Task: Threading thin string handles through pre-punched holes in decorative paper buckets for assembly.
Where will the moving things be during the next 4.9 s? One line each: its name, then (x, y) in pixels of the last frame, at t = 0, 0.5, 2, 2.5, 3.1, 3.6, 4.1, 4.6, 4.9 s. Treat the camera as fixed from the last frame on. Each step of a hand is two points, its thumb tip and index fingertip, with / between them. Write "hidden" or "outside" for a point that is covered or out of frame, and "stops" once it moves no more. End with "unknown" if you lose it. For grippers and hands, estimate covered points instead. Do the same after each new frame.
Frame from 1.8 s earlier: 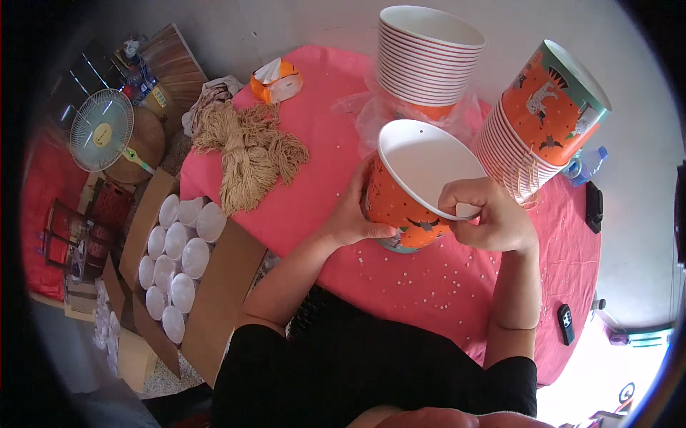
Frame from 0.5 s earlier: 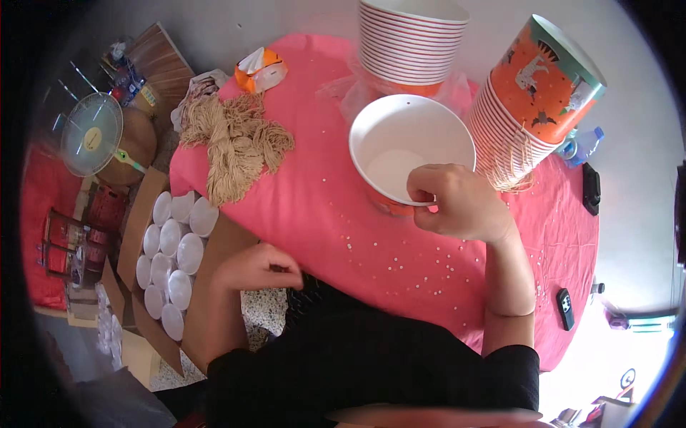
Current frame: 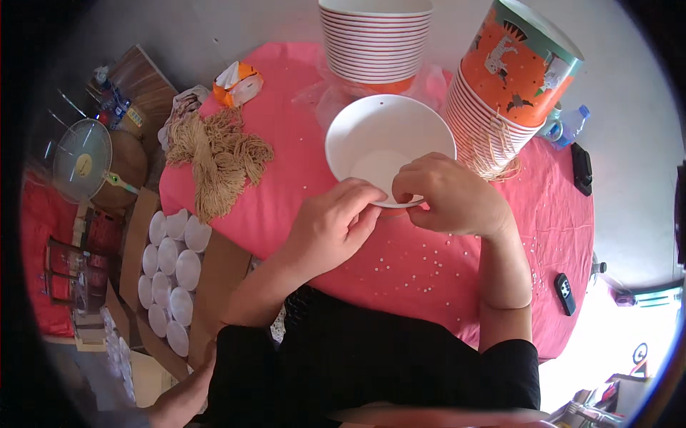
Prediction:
orange paper bucket with white inside: (390, 155) (398, 162) (395, 159) (396, 159) (400, 164) (415, 170) stops
thin tan string: hidden hidden hidden hidden (316, 209) (322, 217) (321, 216) (327, 218) (350, 218)
left hand: (375, 210)/(380, 196) (313, 182)/(313, 170) (266, 139)/(264, 132) (273, 153)/(272, 145) (373, 254)/(374, 251) (371, 225)/(368, 220) (374, 218)/(370, 212) (375, 215)/(372, 213) (380, 221)/(369, 207)
right hand: (416, 207)/(410, 198) (410, 226)/(412, 212) (396, 220)/(394, 202) (400, 222)/(395, 201) (416, 219)/(409, 208) (401, 228)/(396, 206) (407, 206)/(398, 201) (398, 206)/(393, 203) (417, 189)/(415, 186)

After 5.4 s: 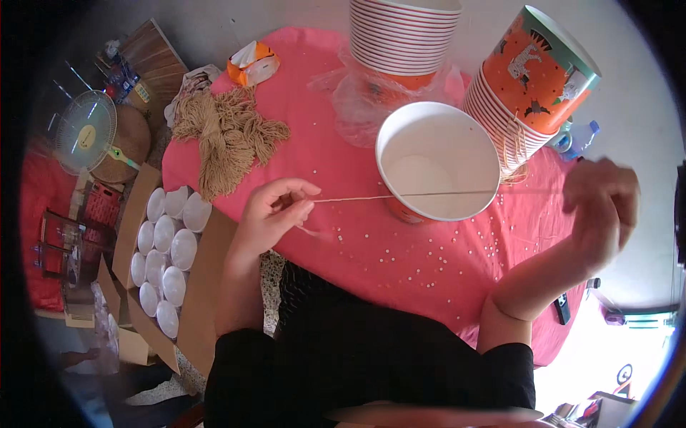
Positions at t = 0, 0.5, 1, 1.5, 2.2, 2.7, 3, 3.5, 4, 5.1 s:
thin tan string: (423, 194) (413, 209) (370, 214) (366, 207) (384, 201) (404, 226) (394, 231) (398, 200) (414, 195) (406, 178)
left hand: (311, 206)/(316, 192) (331, 214)/(340, 203) (339, 185)/(341, 171) (331, 180)/(334, 168) (343, 200)/(345, 185) (387, 220)/(388, 205) (359, 198)/(356, 193) (381, 187)/(383, 179) (405, 201)/(406, 193) (379, 189)/(388, 184)
right hand: (595, 191)/(591, 190) (465, 302)/(462, 293) (396, 239)/(411, 225) (393, 232)/(396, 217) (426, 212)/(433, 205) (406, 213)/(413, 206) (426, 214)/(437, 205) (432, 208)/(426, 199) (424, 193)/(422, 180) (431, 176)/(438, 165)

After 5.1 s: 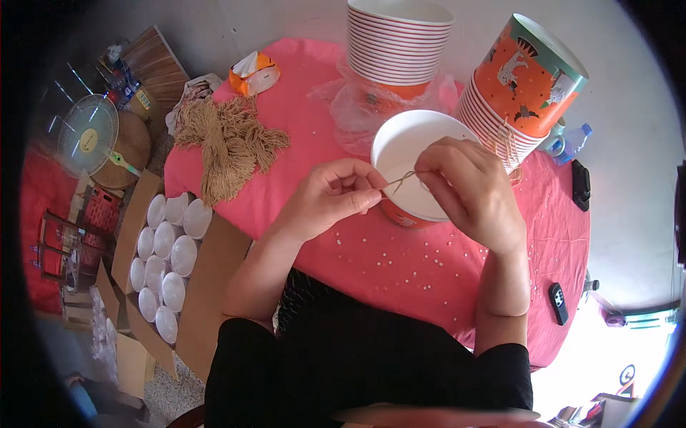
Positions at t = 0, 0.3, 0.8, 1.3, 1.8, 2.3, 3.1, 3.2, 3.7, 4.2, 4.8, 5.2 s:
thin tan string: (401, 182) (400, 192) (404, 211) (402, 210) (401, 213) (395, 209) (398, 198) (399, 196) (396, 176) (396, 175) (443, 163) (453, 158)
left hand: (376, 193)/(384, 188) (380, 198)/(385, 193) (385, 196)/(390, 189) (386, 200)/(385, 192) (382, 195)/(381, 188) (366, 180)/(372, 181) (371, 190)/(375, 181) (370, 190)/(373, 182) (369, 187)/(370, 175) (382, 180)/(381, 174) (371, 186)/(375, 174) (392, 204)/(392, 188)
right hand: (424, 179)/(430, 169) (419, 189)/(426, 179) (395, 194)/(400, 180) (397, 189)/(400, 185) (396, 192)/(402, 199) (387, 195)/(389, 183) (402, 180)/(410, 173) (405, 175)/(413, 168) (413, 174)/(413, 165) (418, 188)/(413, 172) (489, 155)/(502, 146) (495, 163)/(504, 148)

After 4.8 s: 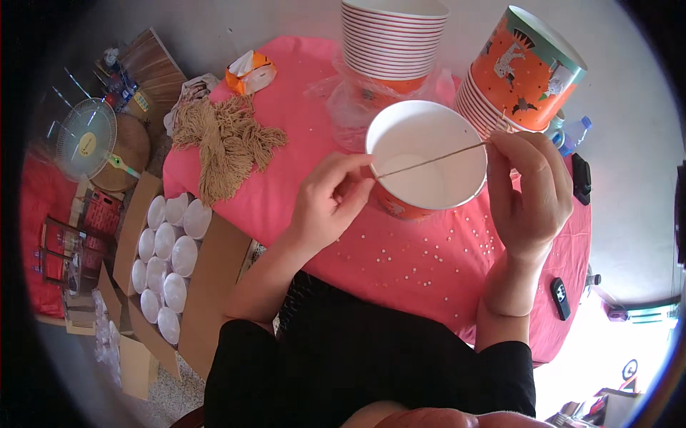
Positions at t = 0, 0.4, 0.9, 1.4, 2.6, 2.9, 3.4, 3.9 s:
orange paper bucket with white inside: (424, 160) (423, 156) (371, 160) stops
thin tan string: (439, 157) (449, 151) (434, 158) (427, 170) (418, 135) (422, 139) stops
left hand: (368, 182)/(371, 170) (389, 200)/(389, 183) (329, 115)/(330, 108) (383, 199)/(397, 199) (360, 192)/(366, 187) (382, 203)/(387, 202) (382, 197)/(378, 206) (373, 222)/(363, 200)
right hand: (487, 148)/(499, 138) (493, 156)/(501, 140) (475, 206)/(477, 181) (486, 152)/(490, 136) (454, 131)/(453, 110) (392, 216)/(373, 172) (401, 199)/(393, 193) (411, 191)/(406, 187)

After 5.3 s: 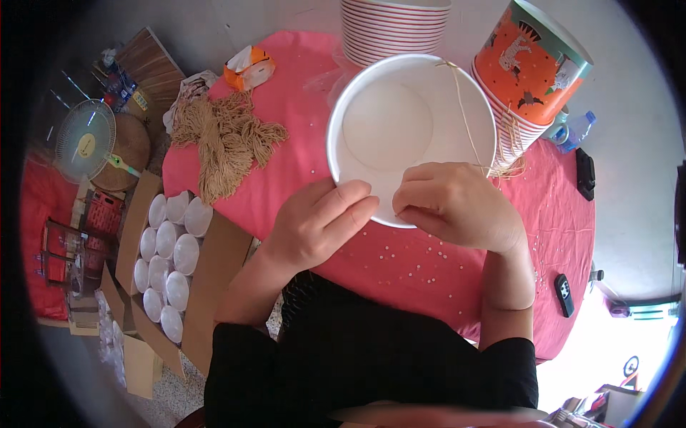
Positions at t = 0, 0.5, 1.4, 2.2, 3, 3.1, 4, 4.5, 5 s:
thin tan string: (473, 144) (451, 138) (416, 176) (411, 159) (420, 164) (418, 165) (403, 166) (399, 177) (397, 179)
left hand: (360, 214)/(371, 201) (371, 194)/(357, 174) (322, 164)/(325, 168) (381, 181)/(387, 151) (402, 189)/(401, 180) (406, 193)/(405, 186) (379, 181)/(382, 174) (379, 186)/(383, 179) (382, 187)/(382, 180)
right hand: (410, 213)/(413, 210) (406, 195)/(401, 191) (436, 169)/(426, 160) (402, 190)/(400, 183) (421, 178)/(413, 166) (418, 172)/(409, 161) (423, 165)/(429, 158) (398, 178)/(406, 169) (393, 177)/(402, 173)

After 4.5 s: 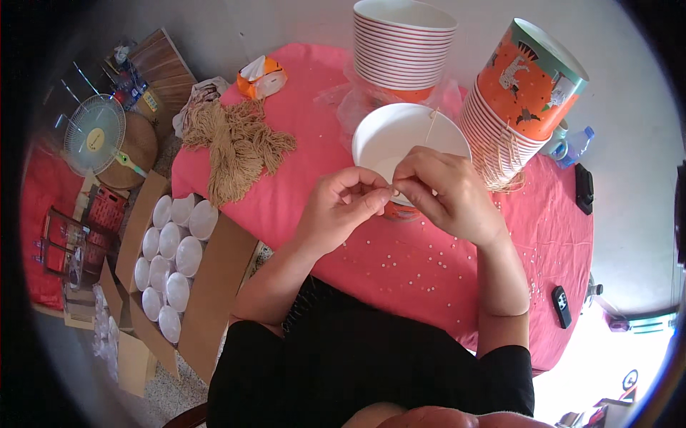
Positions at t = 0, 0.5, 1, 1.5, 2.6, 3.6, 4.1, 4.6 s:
thin tan string: (403, 187) (401, 189) (401, 186) (396, 184) (389, 182) (408, 172) (446, 163) (451, 166)
left hand: (384, 195)/(388, 189) (387, 196)/(387, 189) (389, 198)/(389, 194) (384, 196)/(381, 187) (370, 191)/(377, 184) (388, 184)/(386, 178) (381, 201)/(381, 192) (370, 195)/(372, 181)
right hand: (402, 187)/(409, 180) (398, 187)/(406, 184) (399, 194)/(406, 197) (393, 192)/(403, 188) (393, 192)/(392, 184) (413, 197)/(410, 174) (484, 160)/(486, 141) (484, 159)/(486, 151)

